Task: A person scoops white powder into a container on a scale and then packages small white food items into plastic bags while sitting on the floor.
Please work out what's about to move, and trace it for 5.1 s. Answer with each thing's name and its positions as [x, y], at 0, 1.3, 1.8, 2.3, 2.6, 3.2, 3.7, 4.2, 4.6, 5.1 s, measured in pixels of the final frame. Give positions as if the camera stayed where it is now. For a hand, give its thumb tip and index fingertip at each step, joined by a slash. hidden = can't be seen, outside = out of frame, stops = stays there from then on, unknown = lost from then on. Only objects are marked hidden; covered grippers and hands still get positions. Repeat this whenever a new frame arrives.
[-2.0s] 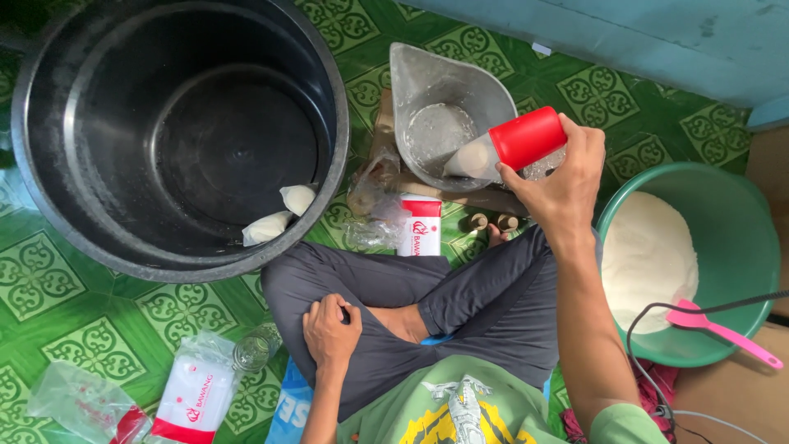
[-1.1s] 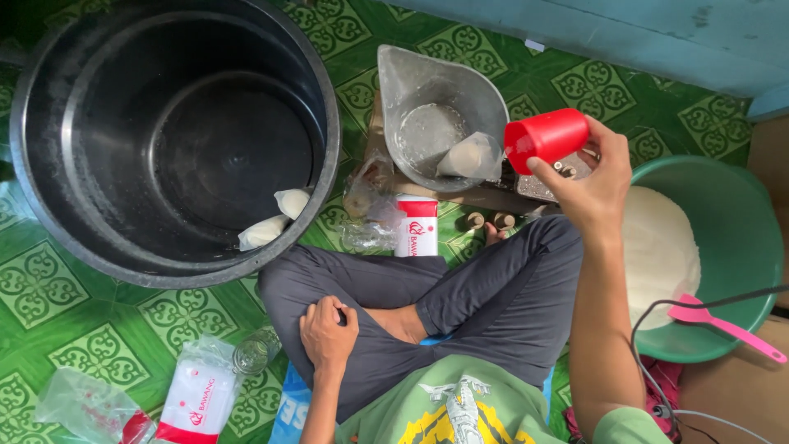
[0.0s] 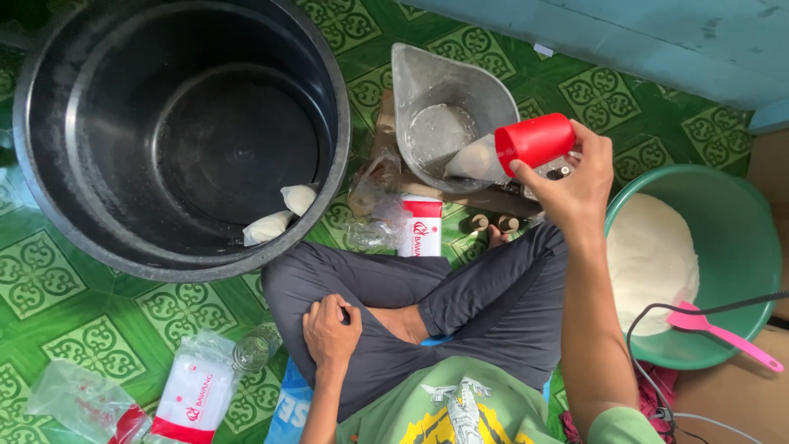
red plastic cup: [535, 143] [528, 139] [534, 141] [620, 178] [672, 223] [667, 253] [660, 239] [614, 243] [620, 240] [620, 240]
right hand: [517, 165]/[570, 121] [504, 168]/[560, 120] [523, 160]/[572, 122] [638, 191]/[658, 165] [694, 231]/[700, 227] [656, 259]/[709, 255] [651, 239]/[690, 232] [608, 258]/[641, 232] [658, 247]/[673, 242] [598, 184]/[607, 168]

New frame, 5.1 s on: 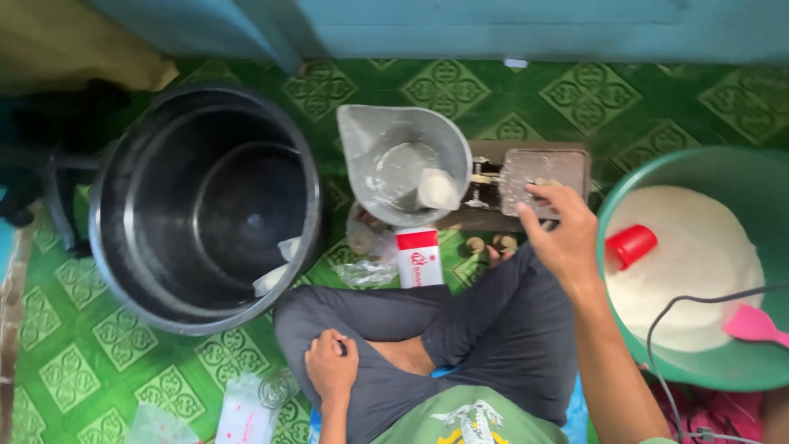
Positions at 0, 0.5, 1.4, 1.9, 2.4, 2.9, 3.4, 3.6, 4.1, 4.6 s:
small clear plastic bag of white powder: [436, 189] [435, 190] [386, 257] [405, 283] [399, 252] [421, 186] [429, 187] [434, 188] [440, 187] [429, 192]
left hand: [343, 340]/[342, 344] [341, 337]/[340, 349] [395, 315]/[329, 275] [423, 324]/[393, 294] [397, 334]/[353, 253] [390, 202]/[386, 198] [406, 202]/[404, 201] [411, 202]/[410, 203] [422, 202]/[418, 200] [421, 224]/[415, 225]
right hand: [523, 205]/[528, 188] [445, 179]/[449, 180] [370, 252]/[375, 250] [392, 266]/[398, 271] [386, 250]/[391, 245] [419, 174]/[417, 169] [433, 174]/[429, 170] [439, 176]/[436, 173] [447, 176]/[450, 171] [450, 183]/[456, 183]

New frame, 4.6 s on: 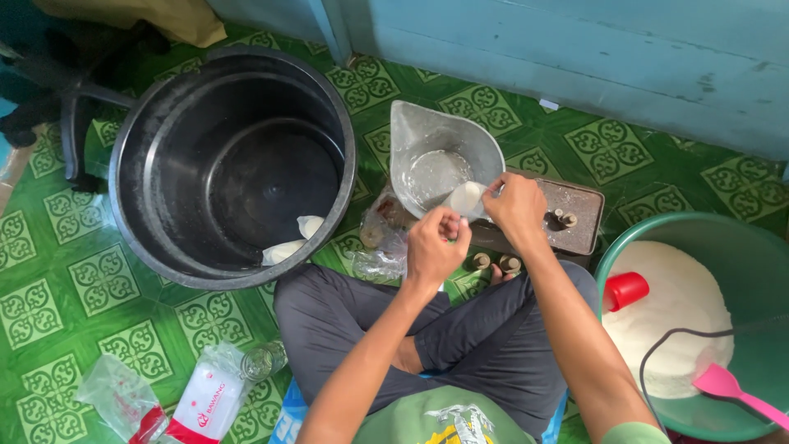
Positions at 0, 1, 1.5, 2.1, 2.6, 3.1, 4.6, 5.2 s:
red plastic cup: [625, 291] [632, 291] [631, 288] [678, 309] [690, 316] [698, 305] [513, 178] [504, 177]
left hand: [464, 225]/[458, 224] [439, 354]/[403, 336] [424, 329]/[384, 345] [418, 326]/[398, 337] [416, 327]/[395, 334] [416, 329]/[400, 334] [419, 326]/[393, 329] [421, 324]/[392, 329]
right hand: [488, 196]/[493, 197] [645, 274]/[652, 269] [623, 306]/[650, 280] [669, 318]/[695, 298] [707, 323]/[720, 310] [716, 314]/[732, 298] [498, 204]/[520, 165] [490, 203]/[509, 164]

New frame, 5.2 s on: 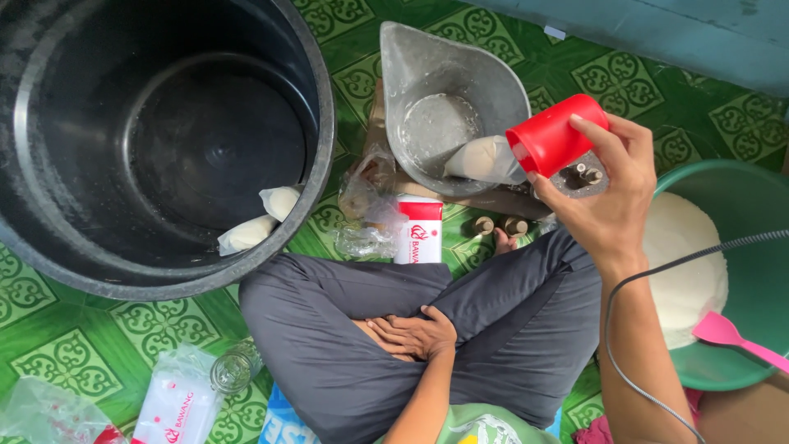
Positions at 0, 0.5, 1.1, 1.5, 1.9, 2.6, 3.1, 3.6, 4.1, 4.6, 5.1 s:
red plastic cup: [556, 136] [555, 136] [551, 138] [546, 135] [553, 136] [559, 138] [560, 138] [550, 139] [572, 146] [678, 207] [688, 263]
right hand: [537, 173]/[577, 119] [535, 175]/[575, 118] [532, 177]/[568, 123] [529, 173]/[564, 120] [533, 174]/[575, 120] [535, 173]/[577, 124] [539, 174]/[576, 126] [530, 177]/[562, 128] [571, 165]/[605, 124] [688, 225]/[718, 195] [662, 280]/[697, 257]

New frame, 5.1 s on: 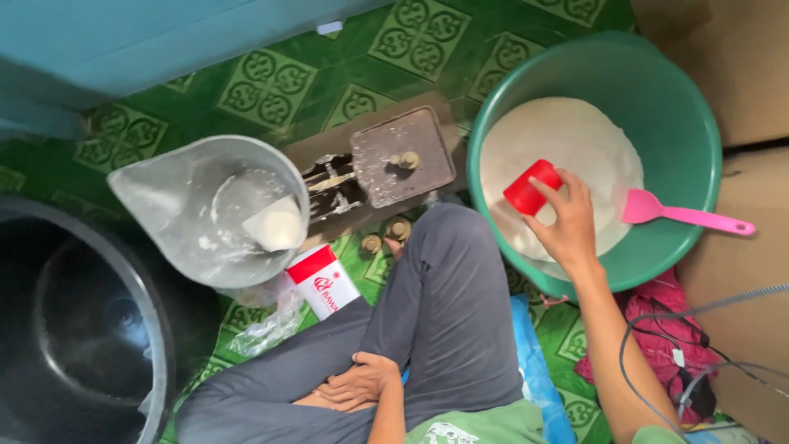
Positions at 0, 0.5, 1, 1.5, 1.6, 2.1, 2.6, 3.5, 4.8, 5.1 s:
red plastic cup: [533, 187] [543, 188] [561, 185] [566, 174] [561, 171] [422, 171] [254, 217] [224, 230] [221, 236] [222, 237]
right hand: [523, 215]/[534, 179] [522, 206]/[547, 174] [564, 193]/[580, 164] [575, 187]/[592, 153] [571, 186]/[590, 149] [441, 200]/[449, 134] [273, 251]/[253, 193] [247, 261]/[219, 219] [249, 267]/[212, 228] [249, 266]/[212, 228]

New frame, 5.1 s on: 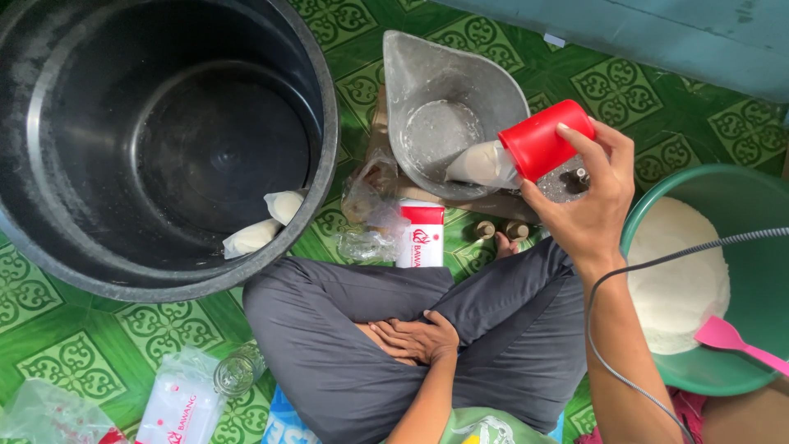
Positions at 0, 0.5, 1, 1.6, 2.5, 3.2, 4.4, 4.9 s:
red plastic cup: [546, 141] [567, 142] [551, 144] [545, 141] [545, 141] [546, 142] [722, 274] [694, 269]
right hand: [528, 178]/[563, 128] [550, 174]/[594, 129] [529, 180]/[569, 134] [524, 178]/[562, 129] [527, 177]/[558, 132] [522, 177]/[565, 129] [696, 280]/[760, 280] [668, 277]/[709, 264]

